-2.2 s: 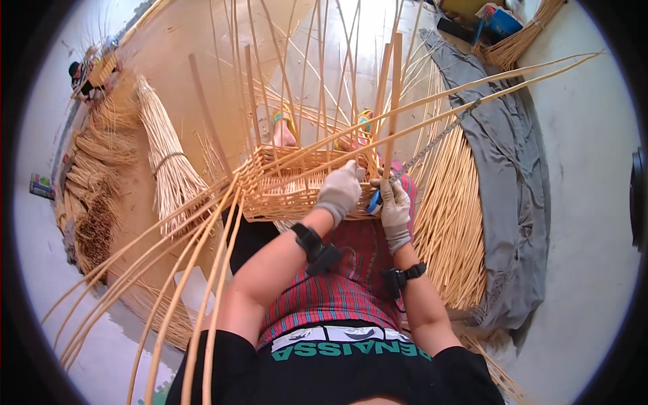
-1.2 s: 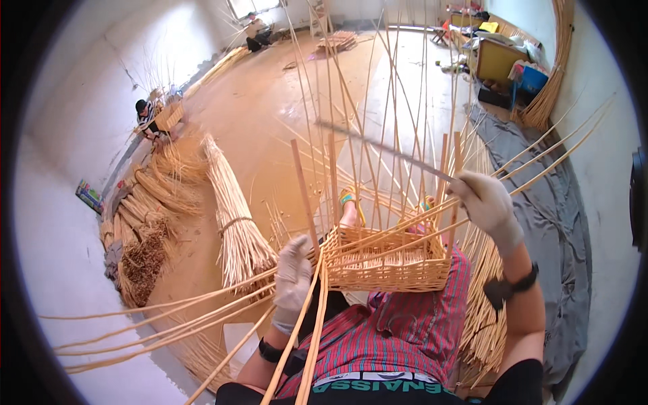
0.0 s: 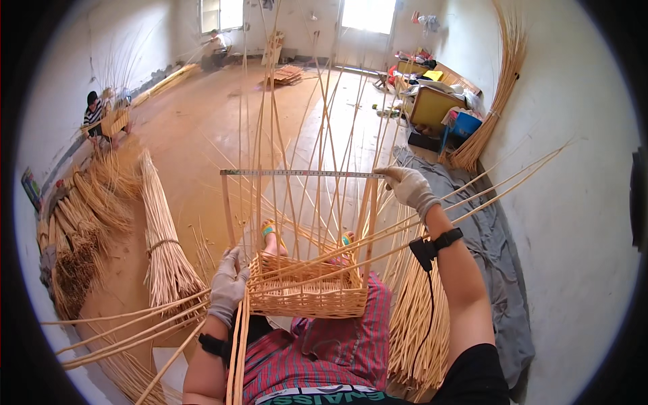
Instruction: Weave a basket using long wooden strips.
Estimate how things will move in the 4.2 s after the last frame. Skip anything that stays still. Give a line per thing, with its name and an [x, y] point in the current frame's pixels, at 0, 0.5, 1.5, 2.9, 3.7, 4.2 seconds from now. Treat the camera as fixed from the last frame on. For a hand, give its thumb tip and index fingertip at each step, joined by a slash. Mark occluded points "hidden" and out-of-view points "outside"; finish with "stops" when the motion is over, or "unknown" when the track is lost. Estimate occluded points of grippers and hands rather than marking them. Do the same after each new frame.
left hand: [247, 269]/[237, 251] [245, 268]/[230, 248] [277, 301]/[261, 285] [286, 298]/[272, 294] [278, 285]/[273, 290] [268, 286]/[269, 292]
right hand: [387, 179]/[378, 173] [391, 179]/[377, 170] [322, 313]/[330, 311] [262, 212]/[265, 203] [276, 237]/[276, 215] [341, 247]/[336, 241]

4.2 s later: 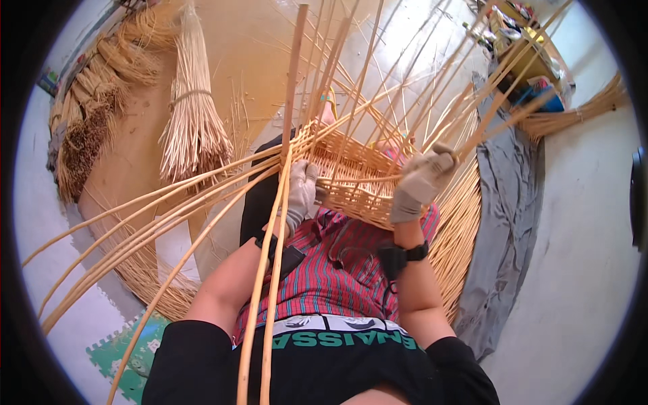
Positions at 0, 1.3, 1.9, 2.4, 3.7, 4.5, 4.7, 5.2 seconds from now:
left hand: [317, 167]/[315, 174] [323, 191]/[323, 160] [327, 198]/[332, 160] [356, 193]/[359, 150] [356, 195]/[358, 163] [367, 182]/[358, 183] [365, 184]/[358, 187] [365, 183]/[353, 184]
right hand: [440, 158]/[434, 148] [335, 151]/[358, 121] [402, 165]/[412, 151] [398, 129]/[406, 111] [508, 208]/[510, 209] [442, 203]/[446, 201] [431, 165]/[435, 158] [449, 194]/[452, 181]

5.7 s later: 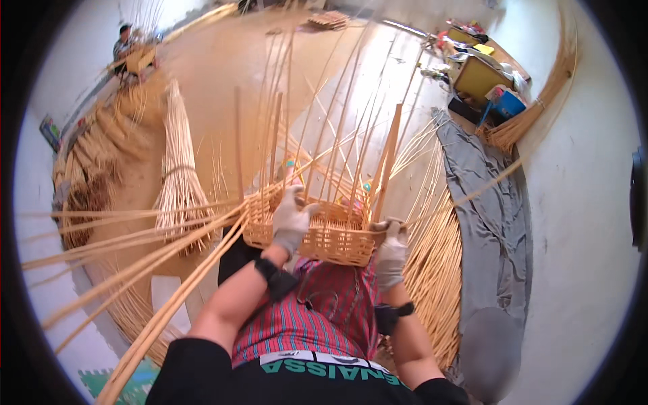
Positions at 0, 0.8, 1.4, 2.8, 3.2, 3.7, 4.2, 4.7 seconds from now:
left hand: [315, 206]/[300, 187] [362, 229]/[355, 235] [361, 246]/[369, 210] [223, 237]/[220, 231] [214, 242]/[218, 236] [235, 256]/[231, 192] [226, 228]/[230, 221] [250, 243]/[240, 224]
right hand: [396, 224]/[395, 222] [426, 219]/[420, 215] [404, 221]/[394, 217] [333, 266]/[346, 242] [218, 302]/[208, 284] [184, 313]/[190, 298] [266, 300]/[269, 291] [341, 223]/[340, 216]

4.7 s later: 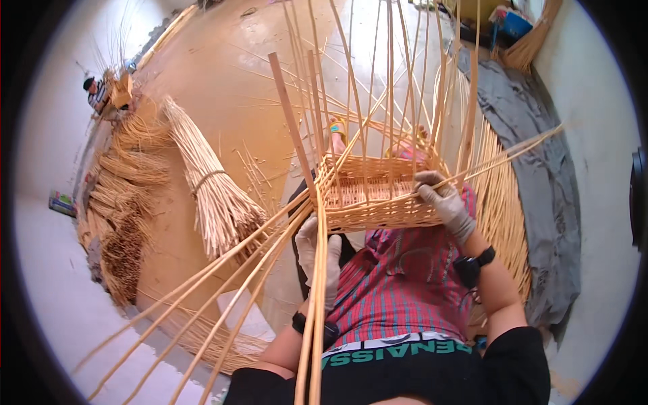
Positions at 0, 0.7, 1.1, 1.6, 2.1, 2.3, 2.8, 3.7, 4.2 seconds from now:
partly woven wicker basket with long loose strips: [383, 194] [381, 191] [387, 190] [386, 183] [389, 192] [383, 193] [389, 191] [395, 194] [399, 195]
left hand: [335, 238]/[316, 221] [340, 210]/[321, 199] [342, 209]/[322, 200] [333, 198]/[312, 196] [338, 207]/[316, 202] [332, 230]/[319, 221] [378, 190]/[372, 201] [412, 184]/[404, 183] [428, 184]/[417, 185]
right hand: [420, 185]/[416, 177] [413, 182]/[414, 178] [381, 219]/[376, 214] [329, 121]/[324, 94] [315, 109]/[311, 100] [390, 145]/[392, 127] [399, 133]/[399, 114] [474, 184]/[480, 179] [495, 169]/[489, 166]

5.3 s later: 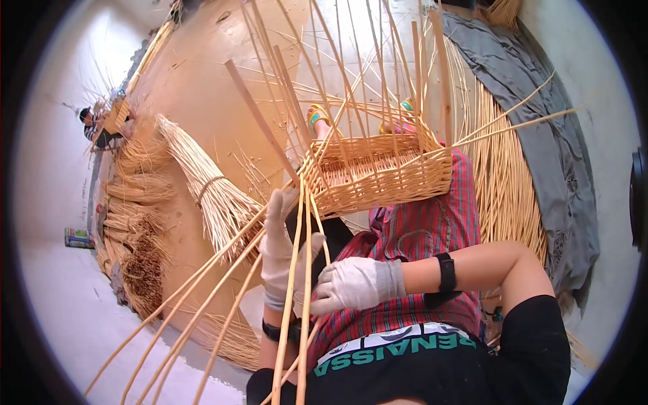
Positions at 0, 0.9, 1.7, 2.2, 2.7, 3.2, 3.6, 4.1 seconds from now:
left hand: [310, 229]/[283, 200] [339, 176]/[331, 181] [331, 171]/[325, 165] [378, 161]/[379, 173] [388, 143]/[368, 141] [426, 151]/[418, 156] [425, 149]/[416, 153] [446, 167]/[434, 126]
right hand: [319, 308]/[304, 310] [358, 130]/[352, 111] [441, 144]/[442, 145] [395, 99]/[388, 76] [465, 139]/[457, 139] [486, 132]/[487, 127] [465, 71]/[467, 52] [496, 112]/[487, 109]

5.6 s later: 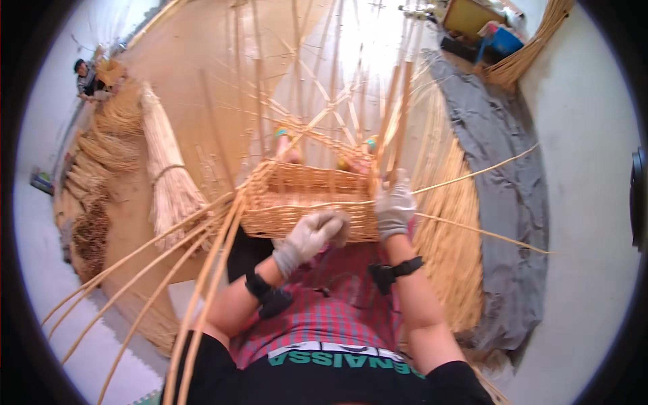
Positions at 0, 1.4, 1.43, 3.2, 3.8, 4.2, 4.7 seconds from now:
partly woven wicker basket with long loose strips: [314, 202] [303, 197] [297, 195] [295, 192] [309, 198] [312, 196] [306, 202]
left hand: [338, 221]/[345, 217] [231, 235]/[227, 226] [239, 229]/[232, 221] [262, 204]/[246, 186] [302, 203]/[301, 206] [298, 196]/[301, 204] [310, 196]/[289, 196]
right hand: [382, 182]/[393, 175] [338, 197]/[332, 194] [338, 201]/[333, 196] [331, 190]/[317, 201] [350, 201]/[352, 199] [301, 136]/[314, 98] [389, 184]/[364, 204]

